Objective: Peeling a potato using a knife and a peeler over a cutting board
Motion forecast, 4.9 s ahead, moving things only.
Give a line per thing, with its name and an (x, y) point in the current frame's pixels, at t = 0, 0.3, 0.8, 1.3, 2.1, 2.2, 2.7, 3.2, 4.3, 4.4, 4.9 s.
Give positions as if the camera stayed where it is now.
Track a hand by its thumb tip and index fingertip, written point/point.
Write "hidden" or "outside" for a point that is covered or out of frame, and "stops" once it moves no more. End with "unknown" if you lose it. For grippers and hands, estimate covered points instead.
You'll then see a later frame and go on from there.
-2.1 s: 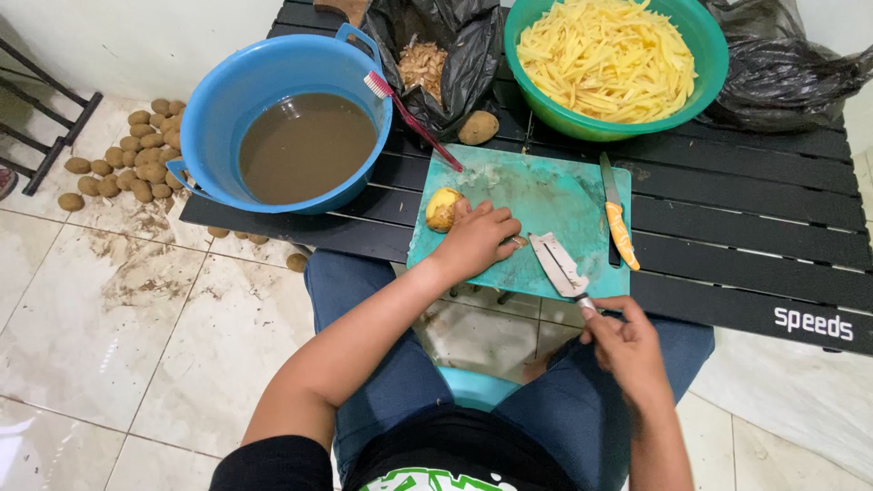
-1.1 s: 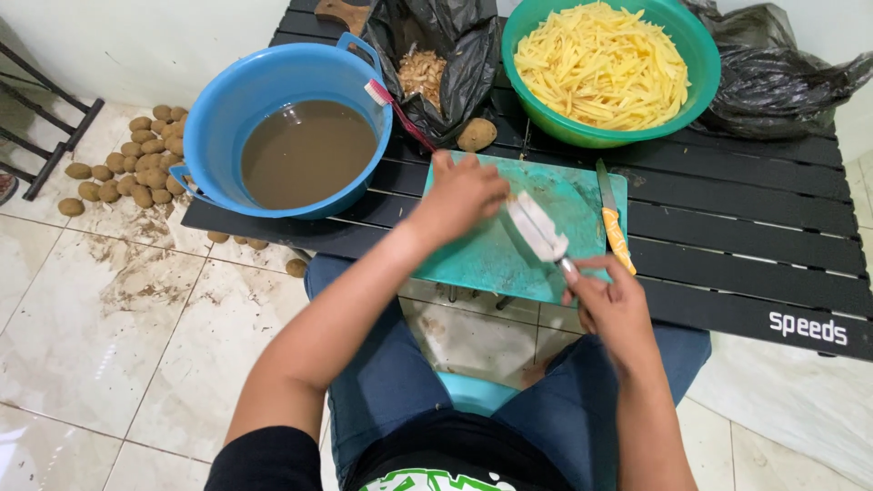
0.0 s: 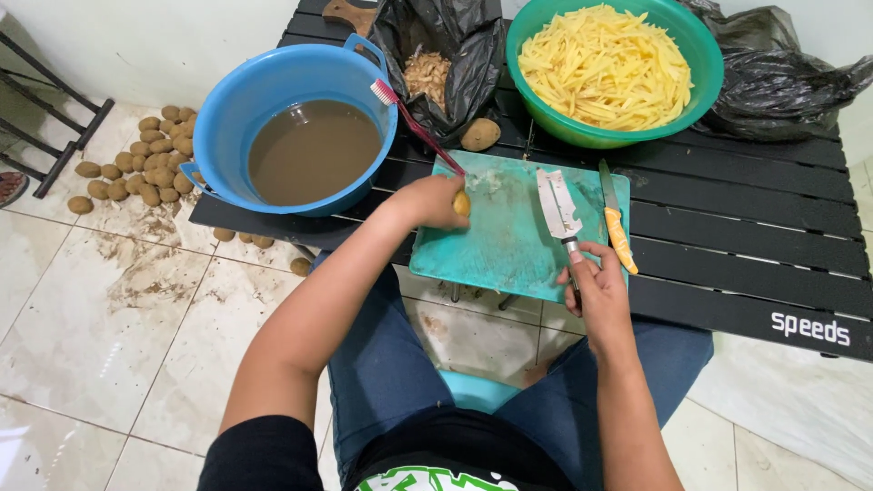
partly peeled yellow potato: (458, 203) (478, 180) (494, 225) (498, 225) (495, 215) (494, 217) (495, 217) (495, 207) (490, 216) (490, 222) (502, 226)
wide-bladed metal peeler: (563, 218) (575, 219) (526, 239) (550, 229) (544, 235) (548, 230) (542, 236) (508, 250) (513, 243) (514, 234) (522, 205)
left hand: (470, 225)/(460, 195) (473, 166)/(492, 151) (488, 197)/(506, 200) (498, 211)/(507, 200) (493, 206)/(495, 197) (490, 203)/(494, 198) (491, 194)/(494, 199) (477, 191)/(494, 202) (475, 195)/(484, 198) (480, 199)/(487, 201) (491, 207)/(502, 205)
right hand: (577, 256)/(579, 249) (576, 268)/(587, 251) (539, 276)/(548, 260) (556, 268)/(567, 257) (560, 280)/(548, 264) (549, 278)/(566, 257) (551, 276)/(560, 256) (518, 287)/(526, 266) (523, 272)/(532, 256) (523, 266)/(531, 253) (532, 239)/(537, 227)

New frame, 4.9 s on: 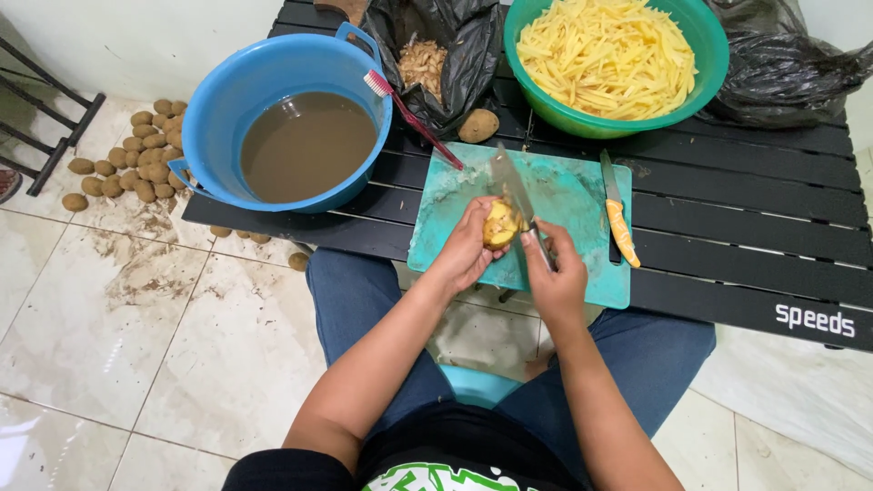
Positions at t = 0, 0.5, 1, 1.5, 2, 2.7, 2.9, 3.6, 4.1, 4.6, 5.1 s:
partly peeled yellow potato: (499, 224) (493, 199) (503, 222) (488, 212) (494, 217) (489, 218) (503, 219) (493, 225) (494, 210) (494, 206) (509, 226)
wide-bladed metal peeler: (520, 202) (507, 231) (521, 207) (519, 226) (520, 207) (521, 226) (530, 202) (523, 220) (537, 212) (516, 245) (539, 197)
left hand: (488, 204)/(499, 202) (475, 184)/(493, 190) (492, 198)/(511, 211) (480, 184)/(496, 190) (485, 194)/(498, 198) (482, 196)/(497, 183) (496, 207)/(508, 194) (488, 202)/(494, 206) (482, 202)/(494, 194) (481, 186)/(495, 185) (497, 208)/(512, 200)
right hand: (530, 237)/(536, 224) (517, 262)/(527, 244) (527, 244)/(538, 230) (532, 259)/(541, 243) (532, 243)/(538, 228) (529, 262)/(541, 245) (538, 243)/(548, 228) (535, 257)/(543, 242) (548, 247)/(557, 234) (528, 282)/(536, 265) (550, 234)/(559, 220)

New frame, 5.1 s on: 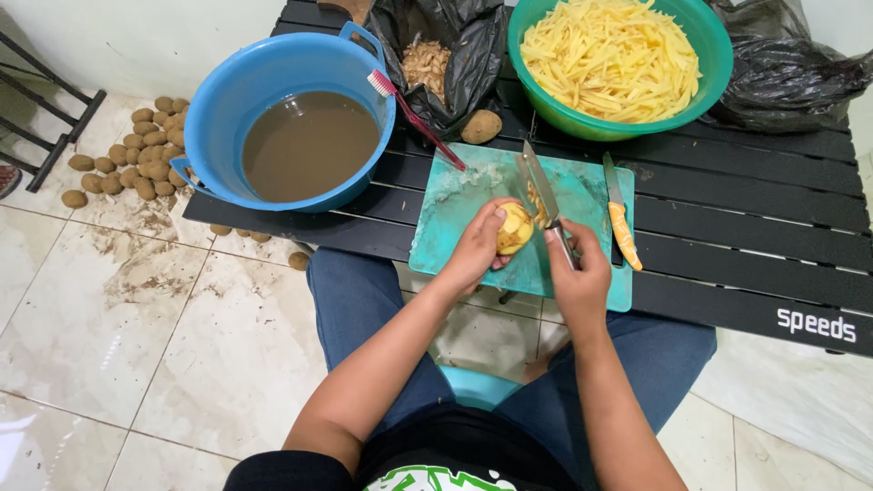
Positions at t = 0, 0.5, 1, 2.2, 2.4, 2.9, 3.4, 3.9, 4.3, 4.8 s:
partly peeled yellow potato: (511, 228) (496, 207) (499, 197) (500, 212) (495, 224) (495, 207) (511, 224) (503, 199) (515, 226) (498, 214)
wide-bladed metal peeler: (543, 199) (520, 239) (513, 238) (522, 245) (522, 228) (533, 213) (547, 193) (515, 235) (552, 184) (526, 237)
left hand: (500, 210)/(516, 202) (479, 194)/(493, 184) (473, 189)/(486, 179) (484, 199)/(498, 194) (484, 199)/(497, 190) (479, 191)/(494, 184) (496, 207)/(512, 202) (479, 189)/(493, 184) (500, 207)/(515, 203) (483, 197)/(499, 187)
right hand: (553, 236)/(563, 222) (530, 271)/(539, 256) (526, 276)/(534, 259) (534, 284)/(542, 266) (529, 268)/(539, 254) (548, 249)/(555, 236) (554, 232)/(563, 222) (528, 273)/(535, 258) (562, 221)/(570, 211) (541, 279)/(548, 261)

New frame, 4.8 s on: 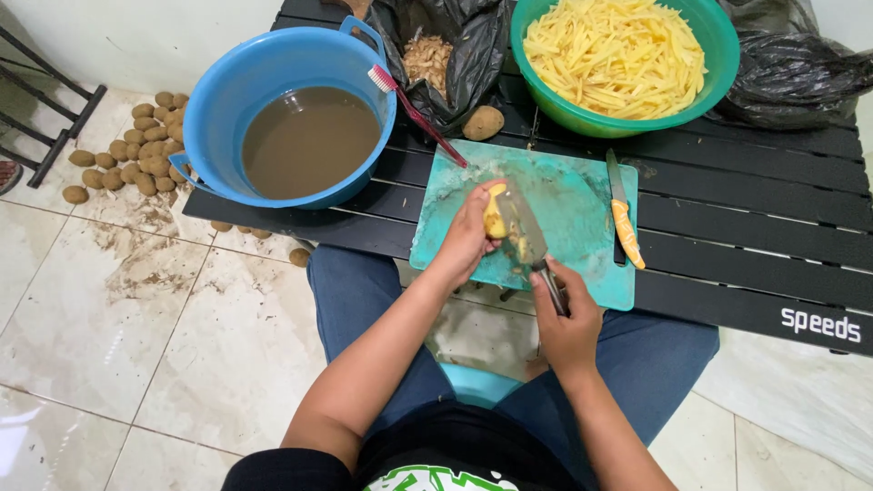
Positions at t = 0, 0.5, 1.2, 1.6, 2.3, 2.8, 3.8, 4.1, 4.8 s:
partly peeled yellow potato: (498, 213) (511, 225) (520, 229) (495, 213) (491, 203) (511, 219) (502, 219) (506, 219) (498, 213)
wide-bladed metal peeler: (527, 236) (551, 193) (551, 184) (516, 238) (519, 228) (553, 185) (531, 245) (532, 262) (530, 243)
left hand: (483, 195)/(500, 185) (500, 208)/(515, 199) (509, 217)/(526, 205) (479, 195)/(500, 186) (478, 186)/(498, 177) (494, 200)/(513, 191) (493, 201)/(508, 201) (492, 200)/(510, 205) (485, 189)/(507, 191)
right hand: (541, 278)/(548, 260) (565, 233)/(572, 220) (561, 224)/(571, 212) (528, 275)/(537, 257) (535, 268)/(541, 254) (564, 227)/(574, 214) (547, 285)/(553, 267) (546, 303)/(553, 282) (548, 281)/(558, 261)

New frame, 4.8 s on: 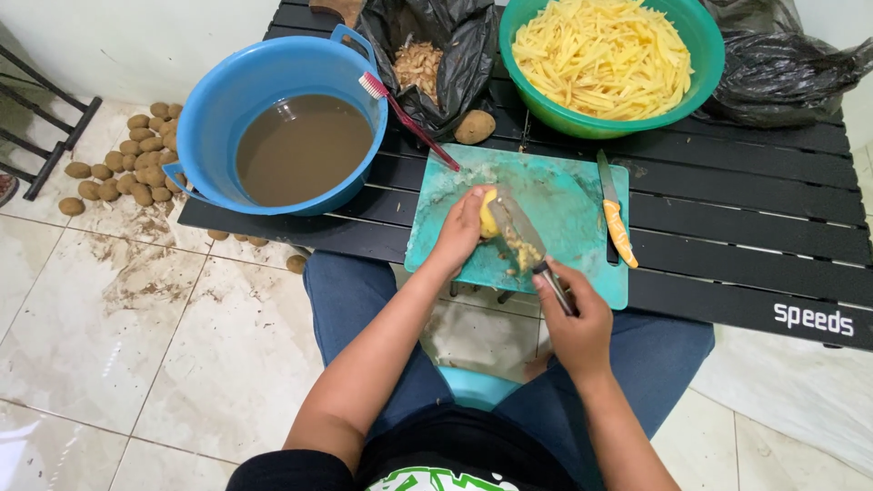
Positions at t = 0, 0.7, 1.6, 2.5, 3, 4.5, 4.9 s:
partly peeled yellow potato: (491, 213) (498, 215) (491, 215) (492, 229) (489, 223) (491, 237) (488, 228)
left hand: (478, 190)/(499, 191) (484, 192)/(507, 191) (474, 192)/(497, 195) (488, 201)/(498, 222) (487, 191)/(495, 210) (483, 209)/(498, 219) (483, 197)/(495, 214)
right hand: (541, 279)/(550, 259) (552, 274)/(554, 257) (541, 276)/(549, 258) (541, 274)/(544, 254) (543, 271)/(549, 255) (532, 264)/(537, 251) (541, 265)/(543, 248)

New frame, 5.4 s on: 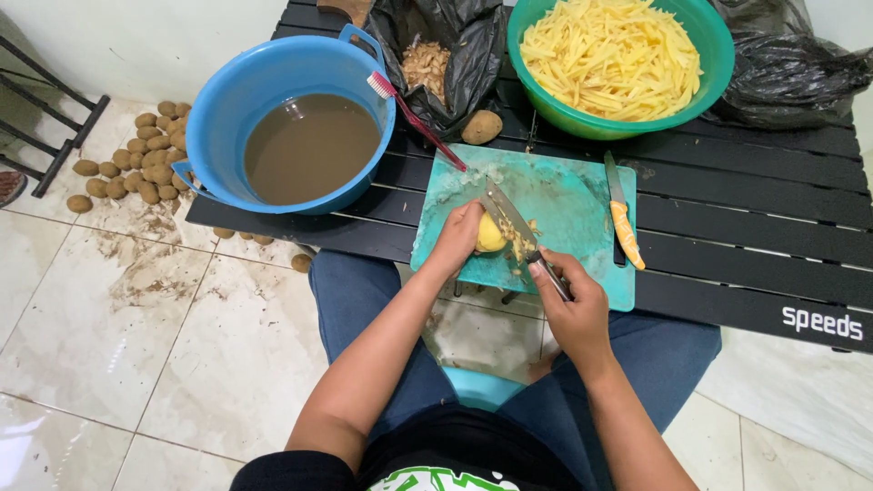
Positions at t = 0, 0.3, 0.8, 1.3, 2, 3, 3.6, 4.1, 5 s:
partly peeled yellow potato: (490, 233) (503, 239) (487, 234) (488, 234) (492, 236) (485, 227) (490, 212) (472, 195) (459, 195)
wide-bladed metal peeler: (517, 230) (534, 215) (514, 244) (516, 239) (509, 224) (558, 216) (563, 212) (560, 199) (557, 207)
left hand: (481, 207)/(494, 218) (494, 212)/(509, 221) (482, 199)/(492, 219) (480, 204)/(494, 217) (483, 210)/(489, 228) (472, 203)/(490, 210) (497, 210)/(489, 193) (486, 198)/(482, 172) (531, 228)/(526, 224)
right hand: (536, 268)/(541, 258) (551, 246)/(555, 234) (533, 274)/(539, 263) (537, 271)/(542, 257) (533, 260)/(537, 250) (571, 254)/(582, 237) (577, 256)/(585, 244) (571, 246)/(577, 234) (567, 253)/(575, 241)

